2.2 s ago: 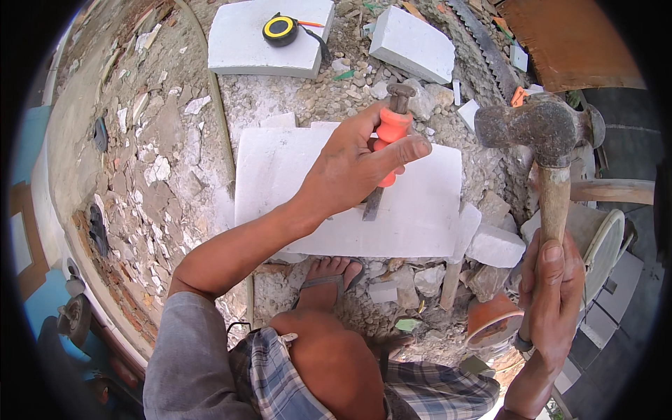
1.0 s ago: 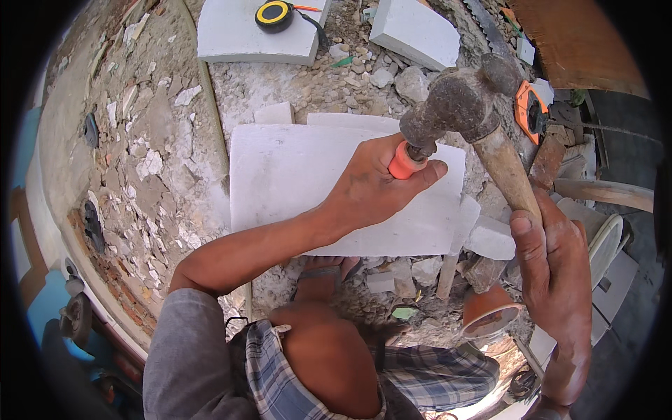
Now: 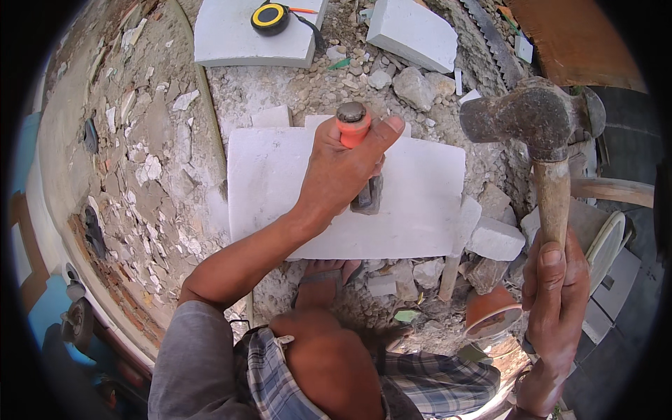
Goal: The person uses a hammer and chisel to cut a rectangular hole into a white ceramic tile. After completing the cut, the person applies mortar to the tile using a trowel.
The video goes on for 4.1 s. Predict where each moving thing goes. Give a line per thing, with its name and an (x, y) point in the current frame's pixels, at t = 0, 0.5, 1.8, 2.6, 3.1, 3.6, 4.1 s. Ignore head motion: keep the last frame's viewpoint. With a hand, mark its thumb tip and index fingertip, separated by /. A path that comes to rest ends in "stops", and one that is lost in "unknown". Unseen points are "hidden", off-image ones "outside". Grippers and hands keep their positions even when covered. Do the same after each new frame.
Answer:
wooden-handled hammer: (551, 181) (481, 167) (551, 217) (455, 266) (506, 334) (396, 277) (320, 298)
orange-handled chisel: (356, 142) (383, 171) (329, 171) (353, 195) (331, 181) hidden hidden
left hand: (397, 120)/(373, 141) (417, 161)/(394, 177) (354, 137)/(350, 166) (365, 161)/(362, 172) (338, 140)/(328, 166) (364, 166)/(359, 165) (348, 166)/(340, 170)
right hand: (556, 243)/(534, 245) (517, 220)/(523, 221) (543, 292)/(526, 285) (464, 299)/(477, 272) (486, 363)/(507, 314) (428, 314)/(468, 291) (409, 339)/(465, 321)

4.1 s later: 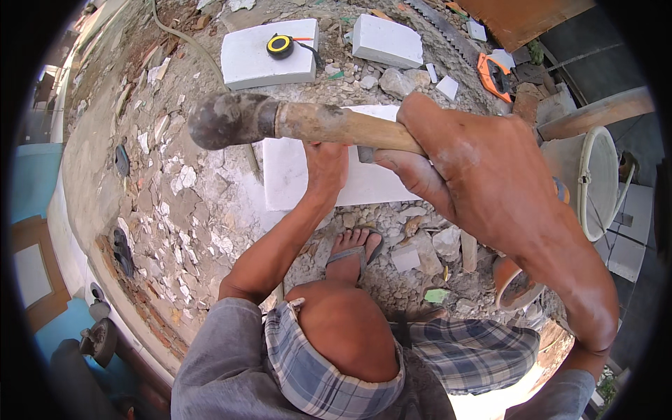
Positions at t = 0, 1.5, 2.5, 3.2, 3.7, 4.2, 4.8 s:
wooden-handled hammer: (331, 124) (425, 102) (473, 179) hidden hidden (480, 190) (480, 190)
orange-handled chisel: hidden (377, 131) (238, 193) (252, 133) (258, 150) (268, 122) (267, 150)
white block with rectangular hole: (349, 166) (349, 166) (349, 166) (372, 139) (378, 147) (375, 111) (367, 141)
left hand: (348, 117)/(343, 122) (363, 121)/(358, 129) (238, 148)/(240, 168) (262, 132)/(256, 124) (281, 165)/(261, 124) (282, 74)/(273, 100) (278, 99)/(279, 127)
right hand: (399, 159)/(434, 139) (476, 158)/(488, 155) (450, 163)/(454, 158) (446, 169)/(452, 159) (456, 178)/(463, 155) (455, 86)/(454, 99) (437, 113)/(442, 121)

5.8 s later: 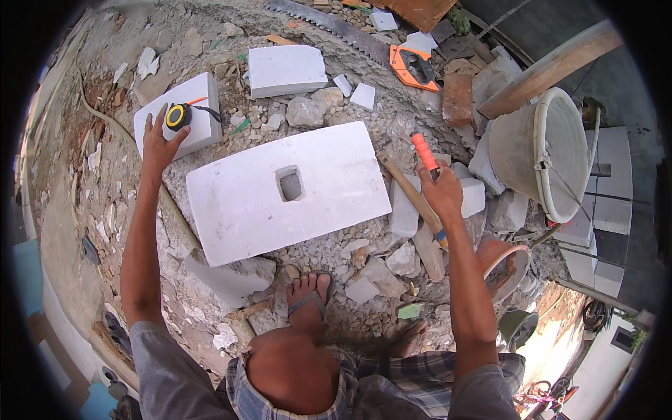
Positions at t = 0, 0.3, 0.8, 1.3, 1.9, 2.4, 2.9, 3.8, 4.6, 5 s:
orange-handled chisel: (428, 161) (427, 162) (437, 149) (419, 144) (404, 145) stops
white block with rectangular hole: (289, 191) (289, 191) (289, 191) (289, 191) (291, 196) (289, 172) (292, 213) (308, 251) (288, 217) (329, 186)
left hand: (185, 131)/(167, 106) (192, 122)/(178, 101) (207, 117)/(190, 97) (204, 118)/(186, 97) (193, 167)/(208, 179) (161, 179)/(162, 146) (207, 253)/(169, 196) (249, 312)/(226, 304) (269, 250)/(264, 189) (261, 218)/(273, 154)
right hand: (416, 169)/(431, 166) (425, 173)/(434, 158) (436, 158)/(446, 144) (415, 153)/(426, 145) (356, 152)/(378, 166) (371, 178)/(396, 140) (386, 224)/(403, 155) (393, 278)/(403, 256) (260, 244)/(285, 195) (426, 267)/(442, 226)

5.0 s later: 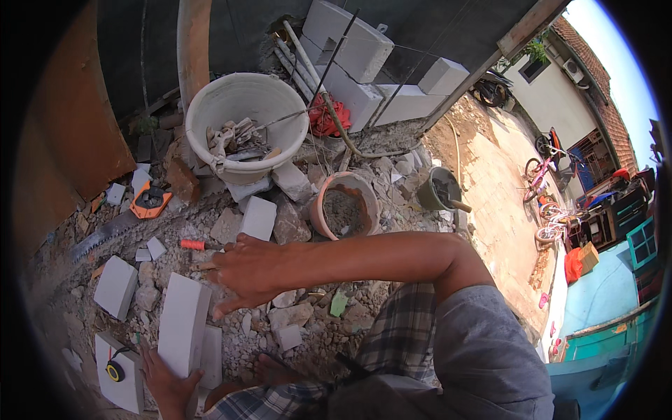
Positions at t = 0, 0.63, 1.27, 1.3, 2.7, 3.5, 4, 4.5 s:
white block with rectangular hole: (183, 324) (182, 325) (337, 264) (345, 257) (389, 187) (379, 177) (363, 166) (363, 172)
metal trowel: (453, 201) (453, 201) (453, 201) (453, 201) (453, 201) (455, 193) (460, 194) (438, 197)
left hand: (186, 373)/(147, 344) (189, 375)/(161, 337) (386, 279)/(353, 227) (398, 268)/(364, 218) (407, 176)/(395, 150) (405, 174)/(387, 152) (398, 172)/(378, 153) (396, 180)/(376, 157)
right hand: (223, 318)/(224, 278) (430, 300)/(420, 307) (433, 248)/(426, 243) (433, 245)/(422, 238) (434, 182)/(435, 162) (455, 200)/(455, 202) (462, 201)/(462, 207) (440, 205)/(441, 210)

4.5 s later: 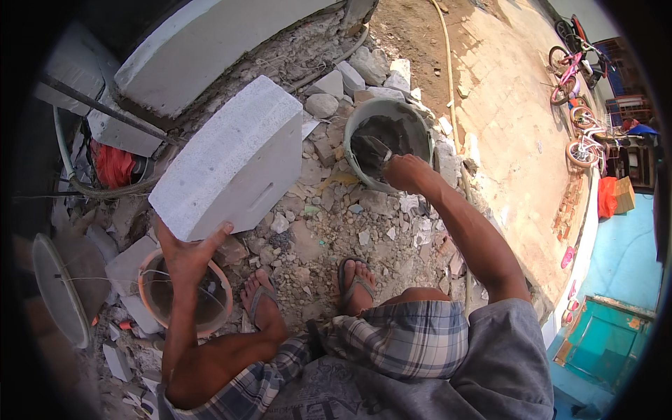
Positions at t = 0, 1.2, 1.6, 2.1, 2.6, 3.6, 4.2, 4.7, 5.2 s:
white block with rectangular hole: (231, 163) (211, 166) (229, 174) (251, 199) (242, 205) (246, 192) (241, 197) (261, 213) (263, 217)
metal trowel: (384, 155) (371, 118) (211, 48) (170, 64) (368, 78) (381, 138) (389, 124) (189, 59) (212, 38)
left hand: (223, 227)/(181, 196) (217, 225)/(172, 185) (232, 245)/(187, 206) (237, 261)/(200, 230) (236, 268)/(205, 229) (238, 256)/(207, 224) (235, 262)/(195, 220) (240, 271)/(205, 229) (243, 271)/(204, 227)
right hand: (387, 174)/(394, 176) (391, 162)/(371, 153) (261, 80)/(259, 58) (220, 65)/(203, 46) (397, 123)/(400, 105) (390, 153)/(393, 155) (415, 151)/(404, 155) (225, 75)/(214, 55) (253, 53)/(242, 35)

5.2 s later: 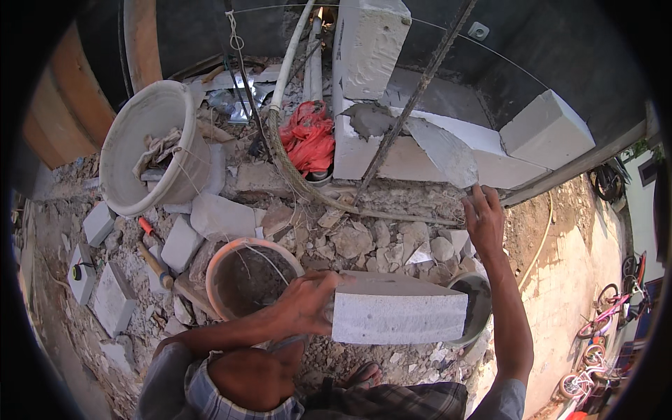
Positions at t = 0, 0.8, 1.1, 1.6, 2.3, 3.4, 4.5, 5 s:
white block with rectangular hole: (399, 311) (402, 310) (396, 310) (380, 295) (365, 290) (352, 275) (377, 286) (379, 284)
metal trowel: (454, 163) (412, 132) (436, 141) (497, 314) (453, 298) (459, 302) (465, 153) (486, 162)
left hand: (342, 326)/(351, 278) (343, 326)/(349, 280) (342, 325)/(345, 278) (335, 316)/(338, 280) (322, 315)/(328, 276) (311, 313)/(310, 267) (334, 316)/(336, 278) (338, 318)/(344, 276)
right hand: (464, 200)/(470, 182) (443, 173)/(443, 151) (465, 180)/(463, 157) (496, 310)/(504, 300) (449, 315)/(451, 314) (460, 320)/(460, 321) (471, 202)/(481, 190) (485, 213)/(494, 200)

